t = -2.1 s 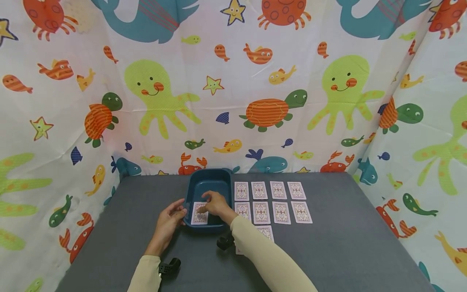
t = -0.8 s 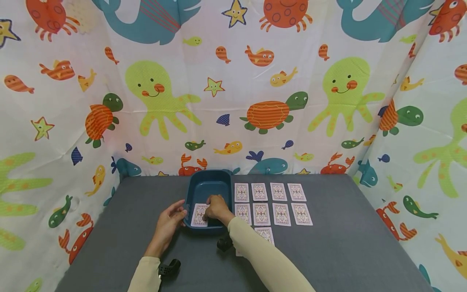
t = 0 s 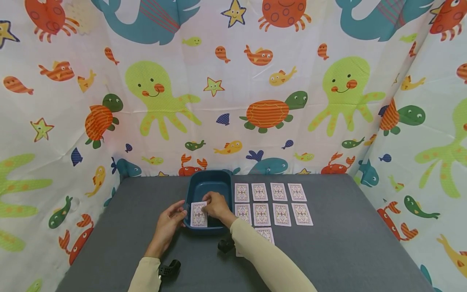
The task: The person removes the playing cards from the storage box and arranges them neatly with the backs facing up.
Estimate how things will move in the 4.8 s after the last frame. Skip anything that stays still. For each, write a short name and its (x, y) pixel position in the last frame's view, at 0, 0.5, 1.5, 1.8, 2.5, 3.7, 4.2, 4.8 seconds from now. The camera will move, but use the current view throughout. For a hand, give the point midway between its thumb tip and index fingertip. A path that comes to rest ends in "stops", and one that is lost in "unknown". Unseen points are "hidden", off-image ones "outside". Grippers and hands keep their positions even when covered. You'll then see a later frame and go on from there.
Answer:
pink-backed playing card: (198, 213) (200, 206) (206, 198) (213, 200) (237, 211) (275, 228) (285, 237) (285, 239)
right hand: (206, 205) (207, 194) (214, 184) (221, 187) (245, 197) (281, 212) (290, 221) (289, 224)

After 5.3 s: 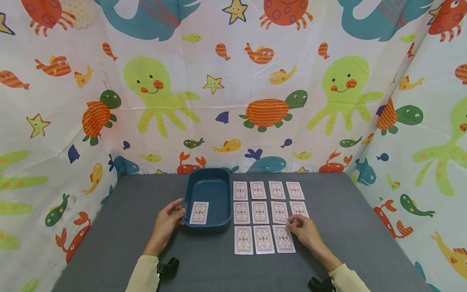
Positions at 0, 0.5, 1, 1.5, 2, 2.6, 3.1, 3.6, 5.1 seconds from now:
right hand: (289, 223) (288, 212) (274, 200) (255, 190) (235, 193) (214, 193) (203, 193) (200, 195) (204, 207)

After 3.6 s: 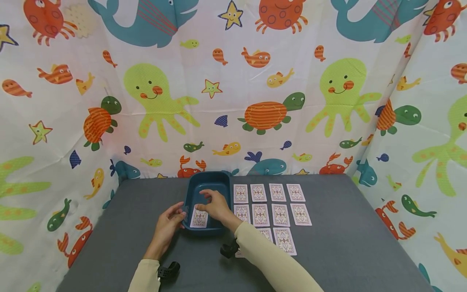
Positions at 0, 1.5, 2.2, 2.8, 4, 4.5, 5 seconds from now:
pink-backed playing card: (199, 216) (199, 216) (199, 217) (199, 218) (198, 212) (199, 203) (204, 202)
right hand: (200, 198) (204, 210) (206, 214) (206, 214) (203, 200) (205, 191) (210, 190)

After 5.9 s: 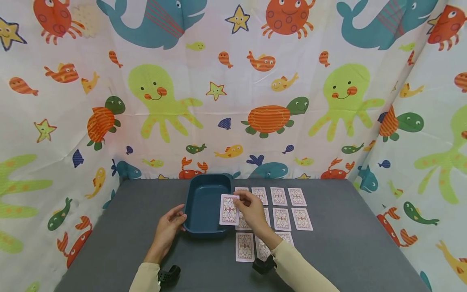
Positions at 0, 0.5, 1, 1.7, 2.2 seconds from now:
pink-backed playing card: (230, 209) (250, 216) (265, 222) (290, 231) (304, 240)
right hand: (235, 196) (256, 202) (270, 207) (294, 216) (306, 224)

